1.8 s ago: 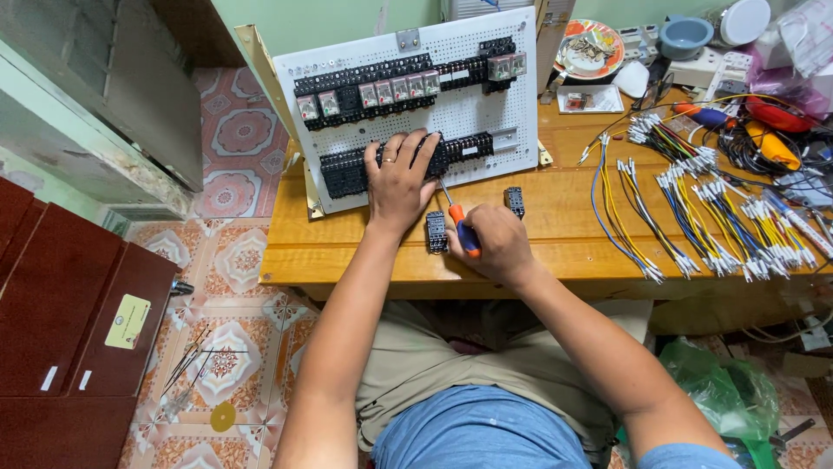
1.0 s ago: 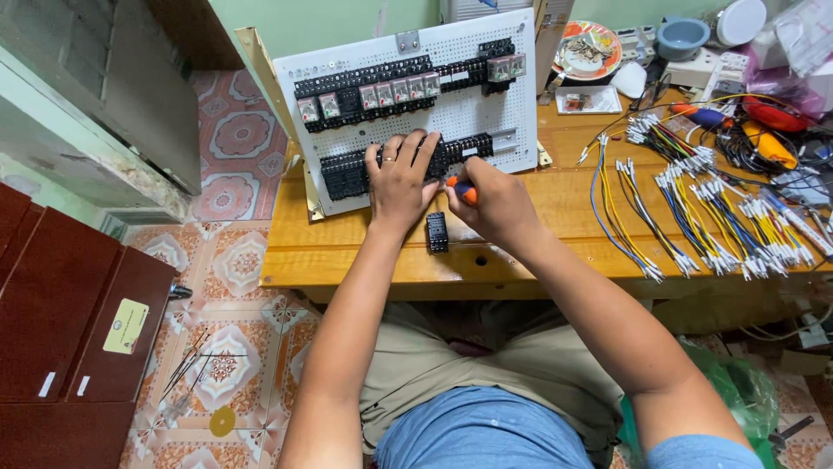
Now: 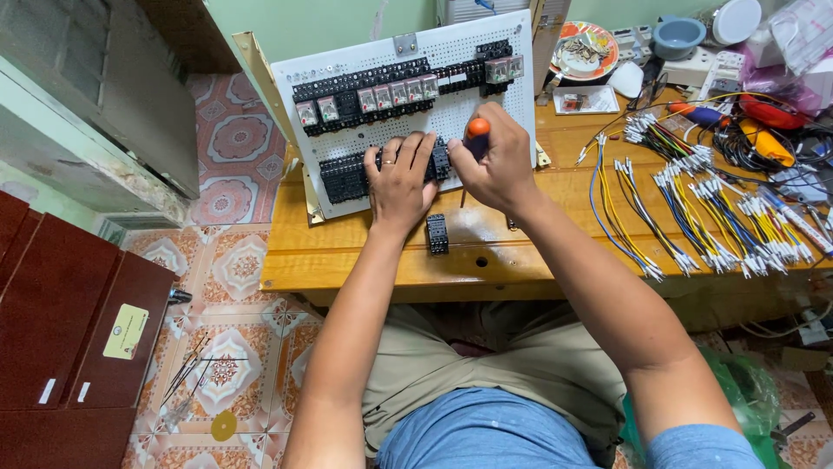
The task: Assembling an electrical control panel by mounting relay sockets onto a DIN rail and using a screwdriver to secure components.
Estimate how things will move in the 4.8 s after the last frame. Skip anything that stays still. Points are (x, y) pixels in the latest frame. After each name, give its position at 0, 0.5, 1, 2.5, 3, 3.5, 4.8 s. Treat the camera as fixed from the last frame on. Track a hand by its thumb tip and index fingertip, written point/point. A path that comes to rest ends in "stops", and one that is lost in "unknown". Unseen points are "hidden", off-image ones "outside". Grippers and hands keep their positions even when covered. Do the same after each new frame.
orange and blue screwdriver: (475, 141) (448, 154) (487, 153) (469, 213) (449, 217) (446, 220) (468, 171)
black relay socket: (441, 159) (437, 162) (459, 158) (536, 209) stops
left hand: (429, 180)/(432, 134) (431, 180)/(429, 136) (431, 180)/(424, 136) (417, 191)/(412, 141) stops
right hand: (455, 136)/(472, 142) (443, 181)/(437, 133) (471, 176)/(468, 137) (456, 224)/(464, 209) (438, 229)/(444, 217) (434, 232)/(450, 227) (436, 158)/(458, 175)

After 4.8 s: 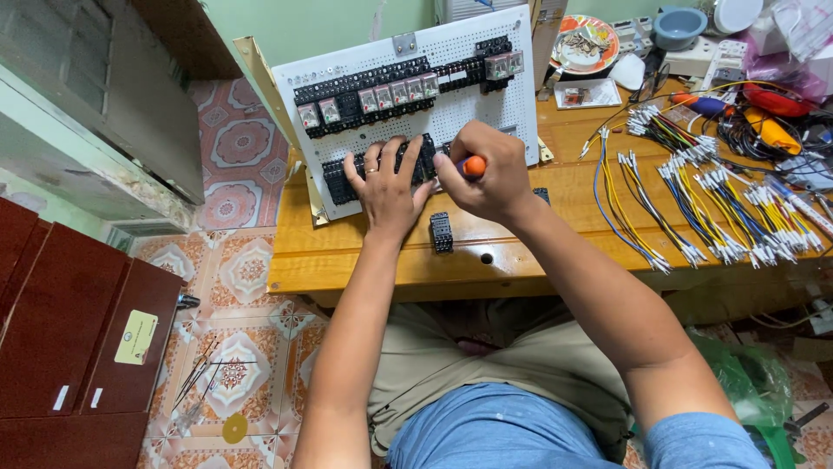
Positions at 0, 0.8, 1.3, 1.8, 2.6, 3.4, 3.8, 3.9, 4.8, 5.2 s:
orange and blue screwdriver: (470, 168) (463, 171) hidden hidden (526, 201) (573, 235) stops
black relay socket: (428, 155) (444, 165) (497, 194) (510, 205) (506, 203) hidden hidden hidden hidden hidden
left hand: (425, 183)/(417, 138) (448, 183)/(449, 160) (459, 191)/(423, 142) (446, 180)/(417, 144) (446, 177)/(422, 155) (517, 229)/(509, 190) (537, 223)/(524, 186) stops
right hand: (438, 156)/(461, 172) (448, 179)/(450, 153) (494, 202)/(505, 190) (498, 193)/(510, 179) (497, 220)/(522, 185) (541, 224)/(536, 189) (547, 219)/(540, 192) stops

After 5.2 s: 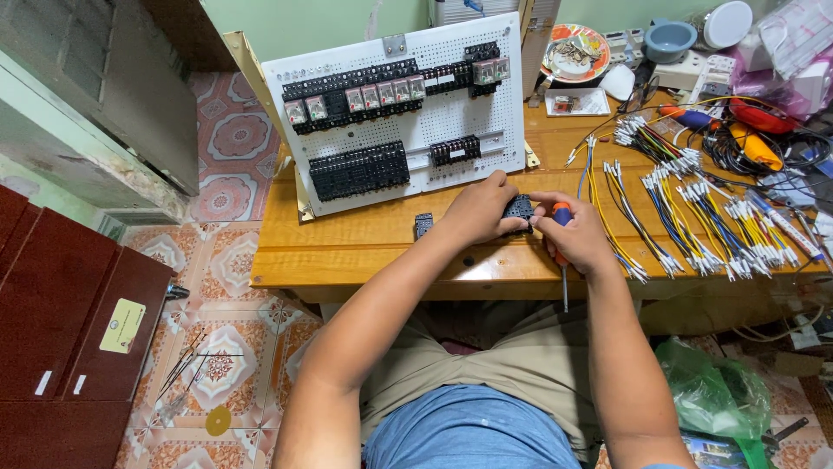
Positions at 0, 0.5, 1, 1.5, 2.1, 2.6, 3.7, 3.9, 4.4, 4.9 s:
orange and blue screwdriver: (562, 240) (566, 241) (584, 244) (430, 207) (422, 205) (409, 206) (404, 200) (414, 199) (405, 204) hidden
left hand: (523, 226)/(514, 196) (527, 227)/(510, 181) (376, 158)/(379, 144) (403, 183)/(406, 146) (402, 188)/(406, 146) (402, 187)/(408, 144) (404, 188)/(406, 143) (403, 190)/(405, 143) (392, 192)/(397, 144) (389, 191)/(398, 143)
right hand: (536, 221)/(530, 199) (540, 218)/(537, 195) (590, 213)/(580, 207) (425, 231)/(432, 218) (419, 230)/(424, 224) (403, 235)/(408, 235) (406, 224)/(405, 221) (419, 223)/(418, 217) (407, 228)/(408, 224) (395, 229)/(395, 224)

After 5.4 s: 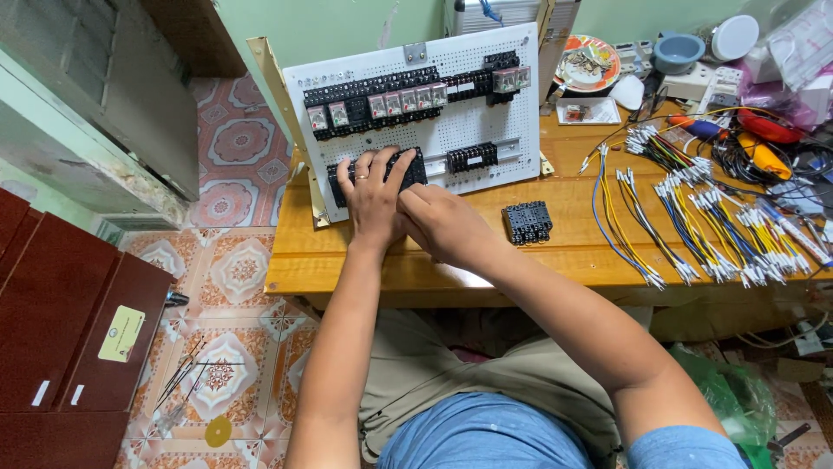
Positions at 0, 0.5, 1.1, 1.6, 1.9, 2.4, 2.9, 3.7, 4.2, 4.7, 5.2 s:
orange and blue screwdriver: hidden hidden (537, 233) (564, 261) (556, 264) (555, 266) (585, 269) (593, 265) (604, 268) (593, 283) (432, 229)
black relay socket: (541, 220) (541, 220) (541, 220) (541, 220) (541, 220) (541, 220) (541, 220) (560, 227) (569, 227) stops
black relay socket: (527, 223) (527, 223) (527, 223) (527, 223) (527, 223) (527, 223) (527, 223) (546, 228) (555, 228) stops
black relay socket: (512, 224) (512, 224) (512, 224) (512, 224) (512, 224) (512, 224) (512, 224) (532, 227) (541, 229) stops
pair of black relay sockets: (413, 167) (413, 167) (409, 172) (422, 158) (482, 181) (495, 221) (503, 222) (520, 227) stops
left hand: (394, 186)/(413, 151) (395, 194)/(411, 149) (416, 193)/(408, 153) (432, 176)/(420, 139) (488, 204)/(486, 160) (502, 243)/(492, 210) (512, 246)/(504, 203) (531, 247)/(532, 210) (537, 237)/(530, 183) (396, 192)/(381, 165) (393, 202)/(378, 160)
right hand: (400, 216)/(410, 214) (407, 195)/(415, 193) (556, 216)/(560, 219) (590, 247)/(590, 249) (575, 251)/(577, 251) (572, 252)/(576, 255) (579, 222)/(573, 224) (560, 250)/(570, 226) (575, 241)/(584, 220) (600, 255)/(577, 247) (421, 236)/(421, 224)

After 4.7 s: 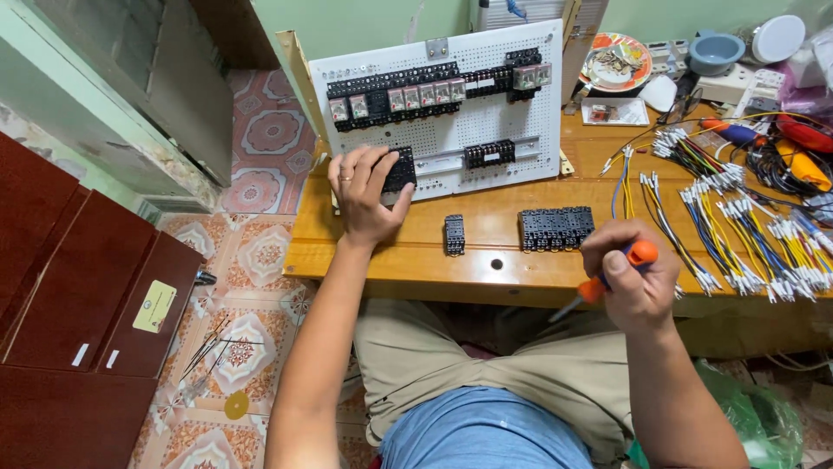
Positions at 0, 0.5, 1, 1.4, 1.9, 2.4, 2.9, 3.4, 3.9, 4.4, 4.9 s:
orange and blue screwdriver: (601, 281) (444, 218) (433, 216) (425, 216) (418, 204) (422, 186) (429, 220) (443, 203) (428, 203) (428, 172) (475, 229)
right hand: (610, 253)/(588, 245) (432, 225)/(433, 213) (422, 221)/(424, 211) (414, 228)/(417, 214) (406, 203)/(409, 196) (406, 190)/(411, 184) (418, 231)/(419, 218) (436, 209)/(435, 203) (418, 201)/(425, 198) (414, 168)/(422, 173) (474, 226)/(474, 229)

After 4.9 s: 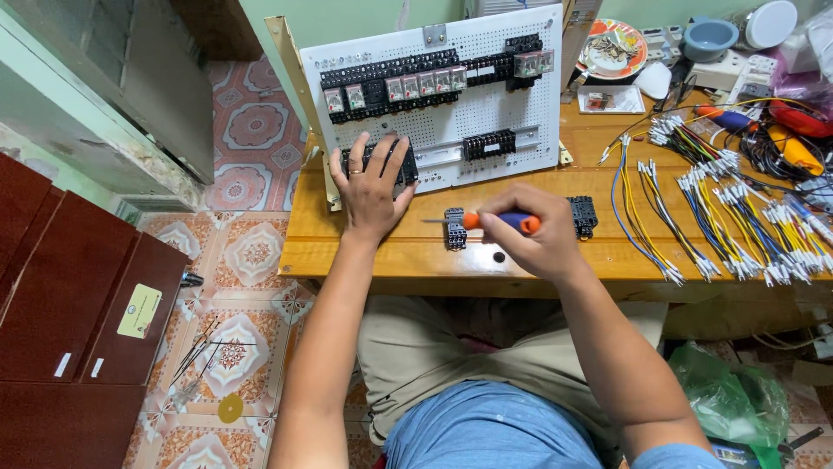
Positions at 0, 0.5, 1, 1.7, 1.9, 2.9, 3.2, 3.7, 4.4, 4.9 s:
orange and blue screwdriver: (484, 221) (598, 262) (593, 263) (593, 264) (592, 265) (444, 206) (425, 208) (401, 195) (483, 210) (551, 223)
black relay socket: (409, 163) (445, 162) (509, 224) (524, 217) (526, 216) (516, 217) stops
black relay socket: hidden hidden (393, 163) (393, 163) (393, 163) (393, 163) (393, 163) (393, 163) (393, 163) (406, 177)
left hand: (411, 182)/(406, 141) (458, 185)/(439, 133) (509, 249)/(510, 202) (529, 242)/(527, 197) (533, 244)/(533, 189) (393, 190)/(391, 145) (389, 191)/(394, 145) (388, 192)/(396, 145) (387, 185)/(393, 139) (426, 194)/(401, 153)
right hand: (483, 219)/(483, 222) (616, 256)/(611, 260) (605, 257)/(602, 261) (605, 257)/(602, 261) (604, 257)/(602, 261) (440, 217)/(441, 207) (423, 220)/(424, 213) (408, 215)/(413, 213) (394, 183)/(397, 175) (562, 222)/(563, 217)

